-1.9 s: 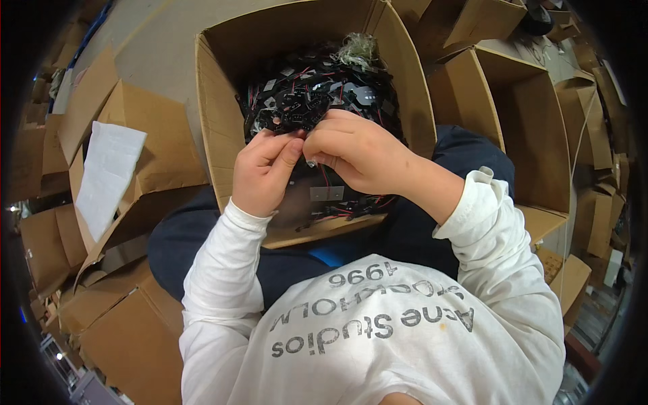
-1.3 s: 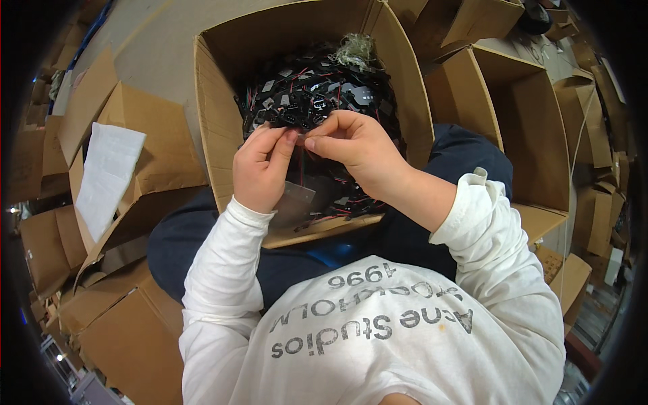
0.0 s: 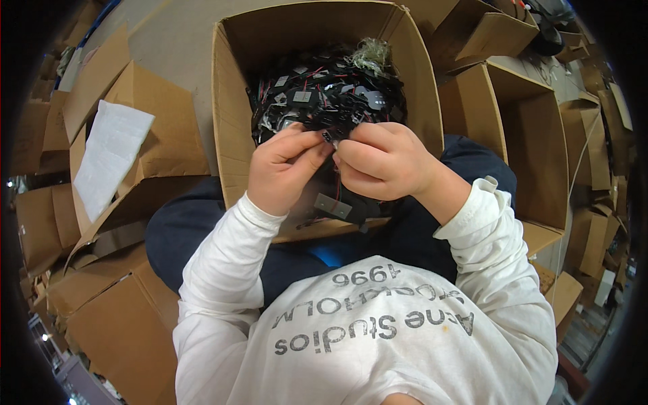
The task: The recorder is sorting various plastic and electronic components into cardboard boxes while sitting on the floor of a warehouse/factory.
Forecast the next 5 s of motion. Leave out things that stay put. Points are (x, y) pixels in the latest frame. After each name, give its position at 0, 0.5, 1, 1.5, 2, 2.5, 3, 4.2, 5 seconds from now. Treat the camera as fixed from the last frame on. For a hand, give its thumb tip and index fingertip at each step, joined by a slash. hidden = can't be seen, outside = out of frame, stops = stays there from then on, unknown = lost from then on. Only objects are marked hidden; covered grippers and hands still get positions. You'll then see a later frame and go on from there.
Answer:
bundle of black wired panels: (337, 147) (330, 148) (334, 134) (318, 148) (305, 157) (281, 161) (281, 189) (327, 167) (331, 159)
left hand: (323, 145)/(327, 132) (315, 152)/(314, 147) (306, 144)/(313, 142) (315, 143)/(326, 149) (304, 147)/(313, 164) (238, 123)/(243, 132) (233, 170)/(252, 171) (320, 166)/(324, 166) (317, 161)/(323, 151)
right hand: (345, 161)/(355, 166) (340, 161)/(347, 158) (350, 122)/(365, 123) (340, 151)/(351, 148) (323, 172)/(334, 169) (329, 172)/(362, 171) (310, 198)/(325, 202) (337, 154)/(325, 149) (331, 169)/(334, 162)

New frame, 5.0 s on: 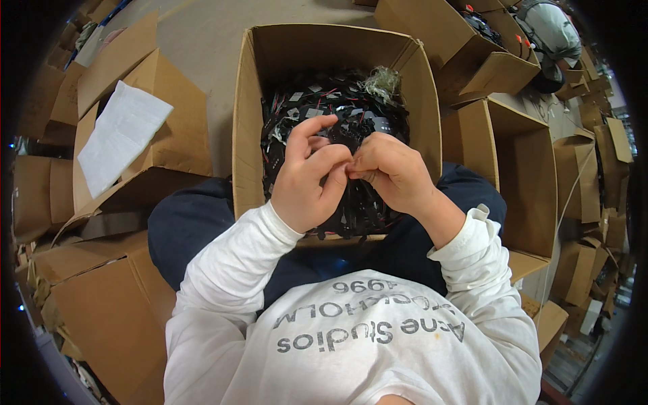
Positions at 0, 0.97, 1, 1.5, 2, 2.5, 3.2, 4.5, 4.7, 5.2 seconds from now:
bundle of black wired panels: (352, 167) (358, 181) (358, 181) (353, 177) (343, 168) (345, 146) (345, 149) (528, 135) hidden hidden
left hand: (339, 167)/(346, 159) (354, 172)/(367, 155) (353, 172)/(367, 155) (346, 179)/(350, 171) (331, 168)/(328, 161) (337, 152)/(335, 145) (328, 158)/(321, 154) (321, 188)/(312, 174) (319, 195)/(310, 176) (295, 176)/(293, 162)
right hand: (350, 176)/(356, 169) (367, 187)/(375, 185) (365, 188)/(373, 185) (361, 179)/(372, 176) (352, 164)/(360, 159) (352, 144)/(353, 139) (358, 142)/(361, 141) (529, 123)/(527, 123) (509, 133)/(504, 130) (473, 74)/(459, 70)

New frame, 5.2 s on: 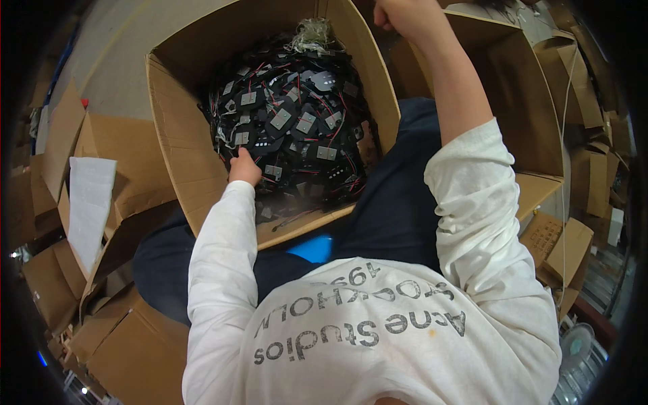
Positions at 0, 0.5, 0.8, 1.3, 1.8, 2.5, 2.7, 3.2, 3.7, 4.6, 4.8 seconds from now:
bundle of black wired panels: hidden (249, 135) (244, 146) (262, 100) (269, 99) (345, 27) (375, 31) (378, 42) (317, 69) (325, 50) (344, 45)
black oval panel with wires: hidden hidden hidden hidden hidden hidden hidden hidden (260, 117) (254, 139) (250, 143)
left hand: (252, 168)/(246, 154) (211, 153)/(207, 145) (248, 144)/(244, 132) (257, 195)/(249, 200) (233, 147)/(228, 157) (294, 133)/(286, 125) (311, 128)/(293, 104) (314, 132)/(299, 109) (249, 126)/(251, 92) (216, 105)/(231, 101) (221, 101)/(233, 99)
right hand: outside (310, 63)/(305, 50) (261, 159)/(225, 112) (248, 112)/(245, 111) (250, 99)/(242, 94) outside outside outside (318, 50)/(321, 55) outside/(300, 10) outside

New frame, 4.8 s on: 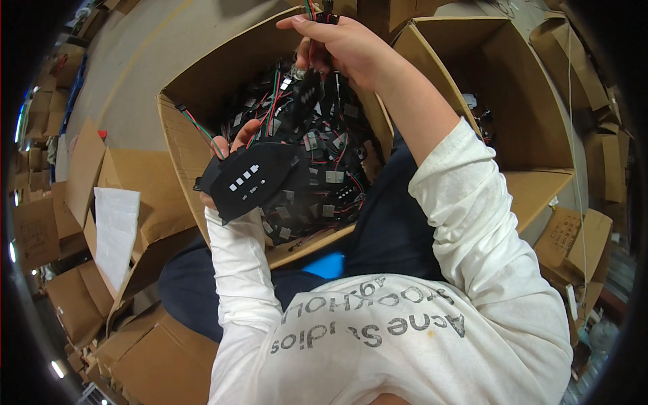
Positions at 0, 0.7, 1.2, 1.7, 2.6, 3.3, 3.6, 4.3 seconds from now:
bundle of black wired panels: (309, 86) (292, 113) (296, 139) (269, 142) (354, 79) (350, 81) (348, 94) (320, 149)
black oval panel with wires: (247, 181) (254, 175) (255, 197) (278, 188) hidden hidden hidden hidden
left hand: (218, 149)/(228, 146) (224, 141)/(232, 146) (215, 188)/(230, 178) (237, 145)/(275, 127) (318, 128)/(300, 111) (324, 119)/(328, 123) (304, 136)/(304, 142) (260, 119)/(255, 101)
right hand: (292, 21)/(277, 30) (260, 68)/(261, 85) (256, 111)/(259, 123) (250, 95)/(247, 107) (316, 16)/(315, 28) (336, 26)/(336, 29) (328, 36)/(329, 41) (273, 138)/(268, 129)

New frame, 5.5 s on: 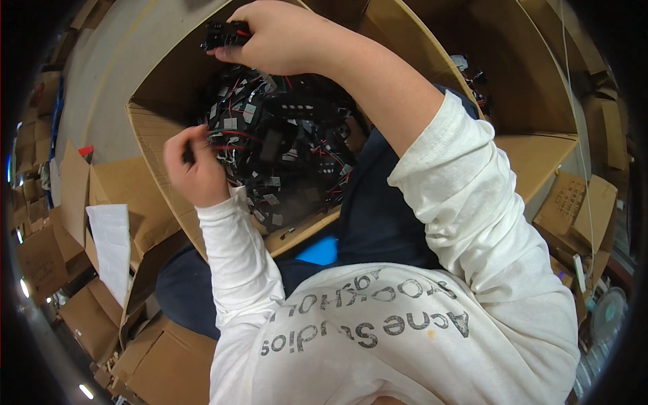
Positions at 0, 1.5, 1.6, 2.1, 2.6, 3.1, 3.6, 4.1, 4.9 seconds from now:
bundle of black wired panels: (283, 96) (292, 80) (296, 83) (313, 84) (269, 89) (274, 120) (292, 56) (260, 78) (262, 95)
black oval panel with wires: hidden hidden hidden (300, 136) (192, 166) hidden hidden hidden hidden
left hand: (203, 133)/(202, 134) (316, 147)/(320, 135) (316, 145)/(320, 134) (304, 154)/(300, 156) (165, 167)/(161, 166) (194, 125)/(201, 111) (299, 139)/(289, 142) (169, 136)/(170, 143) (198, 131)/(183, 102)
right hand: (225, 50)/(234, 51) (245, 29)/(247, 30) (246, 36)/(253, 35) (260, 38)/(261, 34) (234, 45)/(239, 34) (217, 105)/(218, 94) (225, 8)/(234, 18) (232, 47)/(225, 43) (208, 72)/(222, 61)

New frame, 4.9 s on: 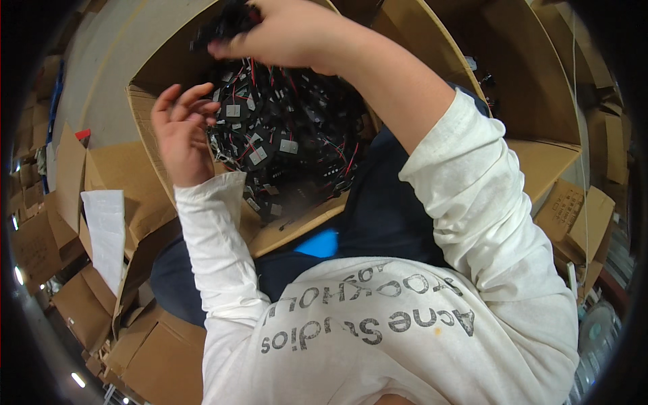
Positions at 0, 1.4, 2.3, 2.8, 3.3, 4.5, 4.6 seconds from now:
bundle of black wired panels: (278, 81) (289, 72) (271, 80) (265, 100) (273, 118) (309, 83) (306, 81)
black oval panel with wires: hidden hidden (231, 162) (153, 217) hidden hidden hidden
left hand: (206, 115)/(191, 83) (244, 111)/(290, 126) (206, 130)/(215, 146) (156, 152)/(179, 179) (222, 103)/(239, 110) (326, 129)/(333, 139) (275, 111)/(289, 119)
right hand: (223, 52)/(238, 42) (246, 21)/(259, 19) (222, 43)/(226, 40) (221, 89)/(230, 73) (208, 76)/(213, 80) (269, 20)/(266, 24) (258, 20)/(256, 26)

